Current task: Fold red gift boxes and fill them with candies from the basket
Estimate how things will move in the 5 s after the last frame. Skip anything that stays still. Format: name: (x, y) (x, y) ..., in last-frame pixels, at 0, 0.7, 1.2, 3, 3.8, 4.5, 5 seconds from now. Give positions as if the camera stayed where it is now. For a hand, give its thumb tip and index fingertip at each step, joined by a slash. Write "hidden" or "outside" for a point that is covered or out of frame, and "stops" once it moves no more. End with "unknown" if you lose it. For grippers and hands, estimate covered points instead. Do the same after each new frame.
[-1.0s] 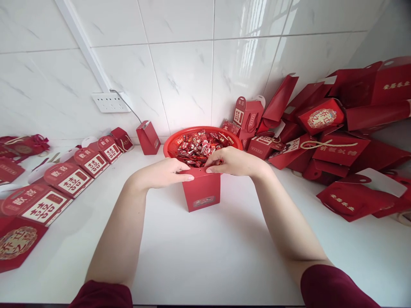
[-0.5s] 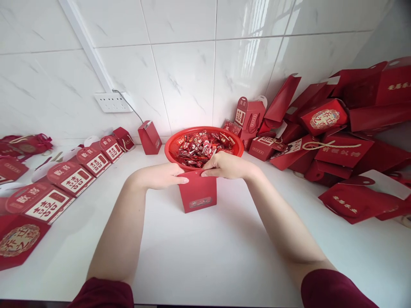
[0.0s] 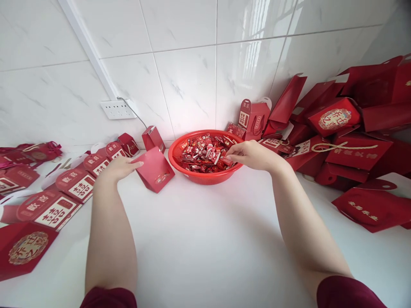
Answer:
small red tapered gift box: (155, 169) (163, 143) (165, 138) stops
cartoon couple gift box: (385, 116) (385, 116) (385, 116) (309, 101) (263, 189) (268, 213) (267, 212)
red hexagonal box with gold emblem: (389, 83) (389, 83) (389, 83) hidden outside (383, 147) (323, 126)
left hand: (145, 162)/(139, 169) (165, 138)/(157, 142) (167, 135)/(161, 141) (200, 156)/(198, 158) (239, 179)/(242, 157) (253, 197)/(260, 196) (255, 203)/(272, 195)
right hand: (230, 158)/(227, 161) (236, 162)/(230, 164) (254, 168)/(244, 167) outside/(409, 74) outside unknown

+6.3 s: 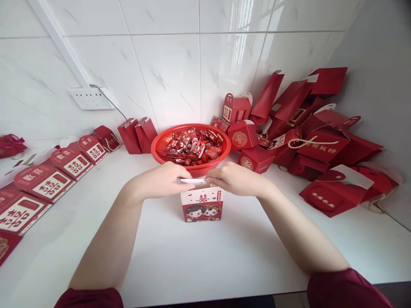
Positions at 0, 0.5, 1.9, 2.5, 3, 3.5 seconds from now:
cartoon couple gift box: (202, 201) (207, 208) (200, 200) (204, 198) (202, 197) (187, 193)
red wrapped candy: hidden hidden hidden hidden (187, 151) (199, 141)
left hand: (197, 186)/(185, 191) (201, 186)/(185, 194) (187, 176)/(200, 174) (190, 176)/(201, 177) (191, 176)/(199, 180) (175, 177)/(169, 181)

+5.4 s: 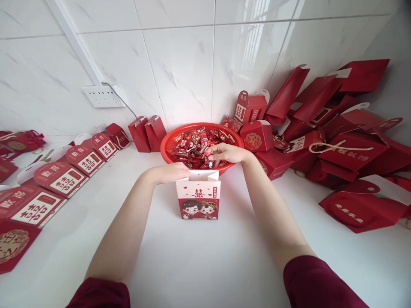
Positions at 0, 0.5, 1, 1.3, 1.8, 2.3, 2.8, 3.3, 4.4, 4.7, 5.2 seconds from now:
cartoon couple gift box: (198, 197) (201, 196) (200, 194) (200, 192) (200, 192) (201, 190) (201, 190) (201, 191) (201, 205) stops
red and white wrapped candy: hidden (209, 154) (210, 149) (202, 168) hidden hidden hidden hidden hidden hidden hidden
shiny red wrapped candy: hidden hidden hidden hidden hidden hidden hidden hidden (226, 160) (214, 162) (211, 159)
left hand: (189, 178)/(184, 181) (198, 188)/(192, 190) unknown
right hand: (208, 160)/(207, 159) (209, 159)/(207, 159) (212, 145)/(213, 142) (206, 163)/(203, 164) (239, 139)/(231, 139) (220, 155)/(219, 151) (215, 145)/(212, 147) (220, 164)/(214, 159) (229, 168)/(226, 165) (217, 169)/(220, 167) (214, 165)/(219, 167)

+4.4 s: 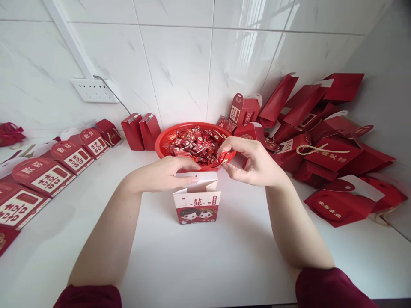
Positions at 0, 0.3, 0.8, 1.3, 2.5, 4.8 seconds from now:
cartoon couple gift box: (197, 202) (199, 204) (199, 204) (199, 204) (198, 212) (202, 189)
shiny red wrapped candy: (223, 158) (211, 159) (208, 156) (212, 162) (226, 177) hidden
left hand: (199, 182)/(201, 177) (209, 166)/(205, 166) (205, 161)/(206, 162) (204, 168)/(199, 175) (196, 190)/(188, 195) (193, 173)/(177, 177)
right hand: (225, 166)/(222, 162) (214, 166)/(216, 165) (211, 162)/(216, 165) (214, 170)/(219, 170) (232, 181)/(225, 178) outside

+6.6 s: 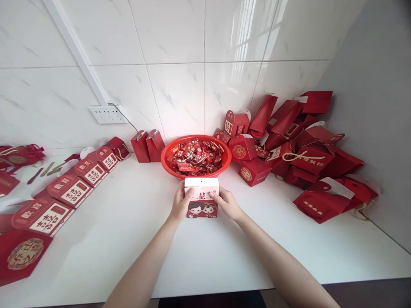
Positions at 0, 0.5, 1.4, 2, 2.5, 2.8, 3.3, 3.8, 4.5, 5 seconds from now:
cartoon couple gift box: (202, 198) (203, 191) (185, 189) (141, 173) (137, 158) (134, 158) stops
left hand: (195, 187)/(195, 182) (190, 194)/(193, 196) (185, 195)/(186, 198) (142, 180)/(130, 181) (145, 173)/(124, 175) (143, 174)/(126, 176) (143, 174)/(122, 177) (147, 174)/(126, 179) (168, 187)/(155, 182) (198, 197)/(188, 187)
right hand: (210, 192)/(206, 187) (212, 197)/(206, 190) (201, 210)/(195, 199) (202, 212)/(194, 214) (202, 213)/(195, 215) (202, 213)/(194, 215) (202, 212)/(194, 215) (203, 204)/(197, 205) (268, 169)/(277, 161) (255, 123)/(260, 116)

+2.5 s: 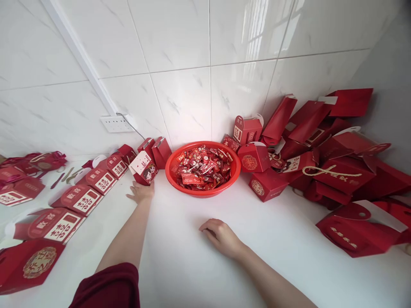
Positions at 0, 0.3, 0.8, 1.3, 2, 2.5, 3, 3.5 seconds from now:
plain red gift box with flap: (279, 120) (279, 120) (279, 120) (279, 120) (279, 120) (279, 115) (281, 117) (204, 219)
left hand: (153, 180)/(133, 182) (151, 181)/(135, 183) (151, 181)/(131, 184) (155, 182)/(135, 186) (174, 197)/(161, 191) (205, 211)/(195, 198) (205, 212)/(200, 201) (187, 214)/(198, 199)
right hand: (208, 231)/(200, 234) (207, 231)/(199, 234) (208, 231)/(199, 233) (210, 221)/(202, 221) (286, 187)/(297, 177) (271, 130)/(277, 122) (306, 129)/(304, 115) (218, 231)/(217, 207)

